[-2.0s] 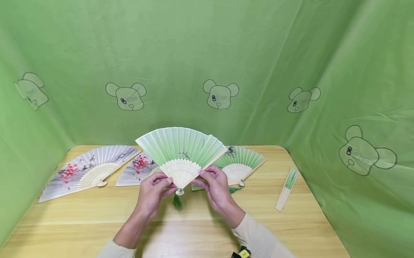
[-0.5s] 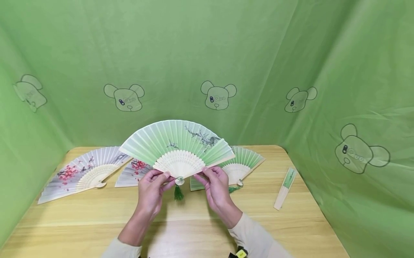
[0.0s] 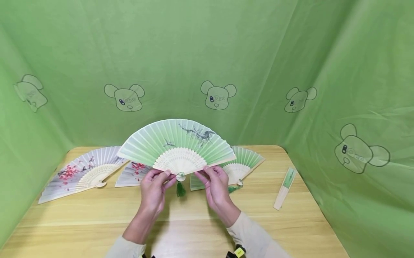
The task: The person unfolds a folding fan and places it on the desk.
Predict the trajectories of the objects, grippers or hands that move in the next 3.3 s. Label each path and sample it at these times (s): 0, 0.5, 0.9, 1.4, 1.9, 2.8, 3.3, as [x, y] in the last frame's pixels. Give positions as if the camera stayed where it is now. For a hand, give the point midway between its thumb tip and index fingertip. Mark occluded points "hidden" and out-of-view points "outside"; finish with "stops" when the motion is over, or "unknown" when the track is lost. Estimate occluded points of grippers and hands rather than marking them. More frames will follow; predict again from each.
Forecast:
green folding fan with tassel: [179, 146] [176, 145] [176, 147] [175, 148] [172, 150] [163, 156] [152, 160]
left hand: [180, 170] [177, 168] [173, 169] [169, 164] [159, 163] [139, 173] [125, 183]
right hand: [215, 165] [214, 166] [213, 166] [211, 165] [207, 167] [203, 168] [195, 173]

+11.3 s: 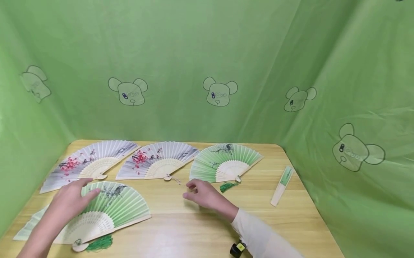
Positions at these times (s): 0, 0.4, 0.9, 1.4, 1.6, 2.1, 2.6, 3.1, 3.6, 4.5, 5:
left hand: [109, 181] [130, 175] [156, 172] [179, 174] [188, 175] [210, 178] [233, 182] [248, 184] [267, 186] [282, 194] [286, 197]
right hand: [195, 189] [207, 184] [220, 179] [228, 180] [233, 179] [248, 178] [263, 172] [278, 170] [290, 170] [294, 175] [295, 173]

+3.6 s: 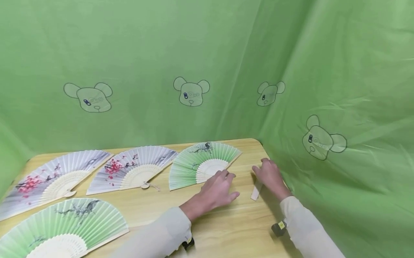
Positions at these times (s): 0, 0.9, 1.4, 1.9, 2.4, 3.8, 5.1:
green folding fan without tassel: [261, 180] [261, 178] [262, 177] [260, 175] [258, 175] [248, 178] [220, 177]
left hand: [246, 182] [261, 188] [266, 190] [261, 188] [259, 191] [246, 194] [218, 189]
right hand: [268, 163] [272, 168] [273, 166] [272, 164] [270, 166] [261, 169] [237, 161]

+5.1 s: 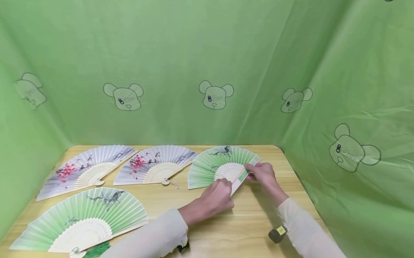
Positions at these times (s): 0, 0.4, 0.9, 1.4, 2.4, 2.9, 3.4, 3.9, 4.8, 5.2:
green folding fan without tassel: [239, 180] [229, 179] [214, 179] [204, 184] [190, 184] [189, 182] [190, 183] [190, 181] [188, 174] [186, 171]
left hand: [236, 193] [223, 193] [208, 196] [196, 203] [187, 200] [192, 192] [196, 187] [197, 186] [191, 185] [189, 183]
right hand: [257, 166] [245, 164] [230, 164] [221, 169] [214, 169] [213, 165] [209, 167] [206, 170] [206, 168] [209, 166]

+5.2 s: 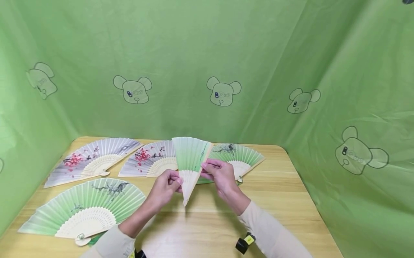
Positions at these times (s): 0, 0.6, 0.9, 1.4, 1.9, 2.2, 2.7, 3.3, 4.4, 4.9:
green folding fan without tassel: [190, 167] [188, 164] [187, 163] [187, 161] [187, 159] [186, 159] [184, 157] [183, 154] [181, 152] [182, 149]
left hand: [192, 178] [190, 177] [189, 176] [188, 175] [187, 174] [186, 173] [183, 172] [179, 171] [177, 168] [177, 166]
right hand: [213, 163] [215, 161] [216, 161] [217, 161] [218, 160] [219, 160] [219, 160] [220, 161] stops

